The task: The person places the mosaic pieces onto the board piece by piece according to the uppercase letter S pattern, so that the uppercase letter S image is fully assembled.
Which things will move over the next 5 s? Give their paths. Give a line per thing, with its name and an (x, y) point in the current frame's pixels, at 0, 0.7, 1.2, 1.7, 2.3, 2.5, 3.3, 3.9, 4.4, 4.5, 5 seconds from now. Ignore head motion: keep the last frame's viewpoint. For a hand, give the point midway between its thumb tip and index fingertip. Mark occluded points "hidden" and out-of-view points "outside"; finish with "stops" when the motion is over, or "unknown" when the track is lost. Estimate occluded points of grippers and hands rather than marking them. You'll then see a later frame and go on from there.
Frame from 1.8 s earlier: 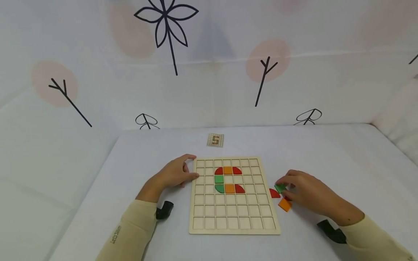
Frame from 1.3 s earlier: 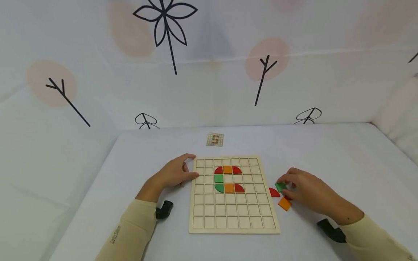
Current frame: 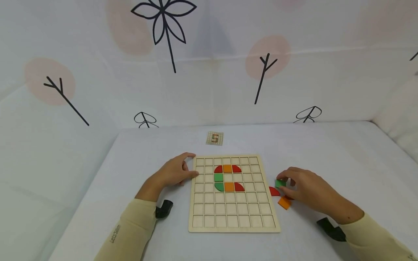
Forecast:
green square tile: (280, 183) (276, 187) (273, 191) (273, 192) (272, 192) (272, 193) (266, 197) (250, 191) (239, 189) (240, 192) (242, 197)
right hand: (284, 188) (278, 191) (275, 195) (275, 195) (275, 195) (275, 196) (270, 201) (254, 195) (244, 192) (244, 196) (246, 200)

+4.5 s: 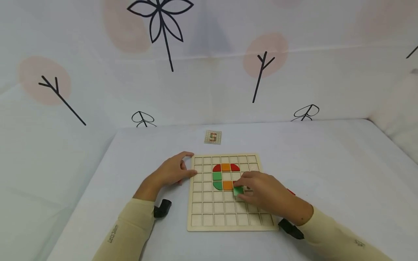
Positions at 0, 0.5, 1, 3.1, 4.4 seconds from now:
right hand: (242, 194) (244, 199) (244, 199) (275, 193) (276, 186)

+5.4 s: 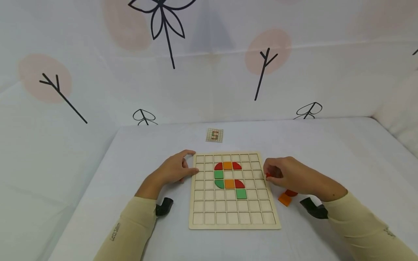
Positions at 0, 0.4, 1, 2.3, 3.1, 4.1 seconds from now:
red quarter-circle tile: (268, 175) (267, 179) (262, 182) (260, 184) (257, 182) (247, 196)
right hand: (273, 181) (271, 182) (265, 189) (265, 188) (263, 185) (251, 200)

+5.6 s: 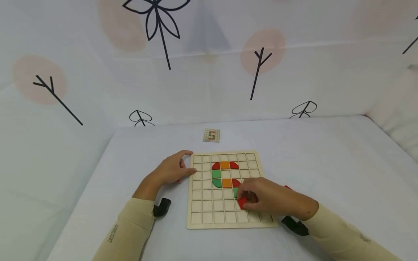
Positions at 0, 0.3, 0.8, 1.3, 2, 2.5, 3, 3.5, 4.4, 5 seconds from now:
right hand: (247, 206) (247, 205) (245, 206) (244, 207) (244, 208) (243, 207) (243, 207) (254, 190) (284, 197) (283, 201)

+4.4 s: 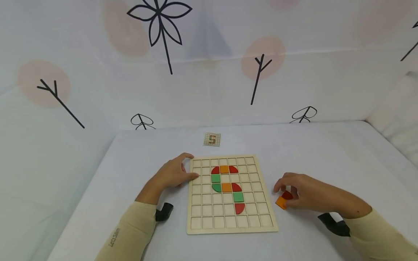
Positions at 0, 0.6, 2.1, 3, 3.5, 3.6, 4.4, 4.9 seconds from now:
orange square tile: (281, 203) (280, 200) (272, 191) (259, 196) (244, 195) (239, 194) (228, 195) (228, 203)
right hand: (284, 202) (283, 205) (275, 194) (261, 200) (247, 198) (242, 198) (231, 198) (230, 207)

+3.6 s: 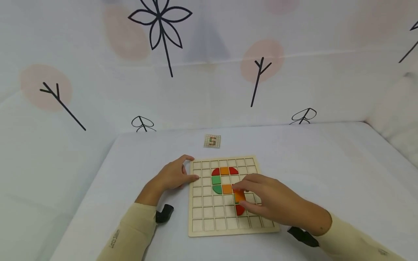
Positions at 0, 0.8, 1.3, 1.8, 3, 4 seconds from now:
orange square tile: (239, 196) (228, 197) (228, 204) (227, 209) stops
right hand: (242, 199) (231, 200) (230, 208) (230, 212) (234, 214) (233, 214)

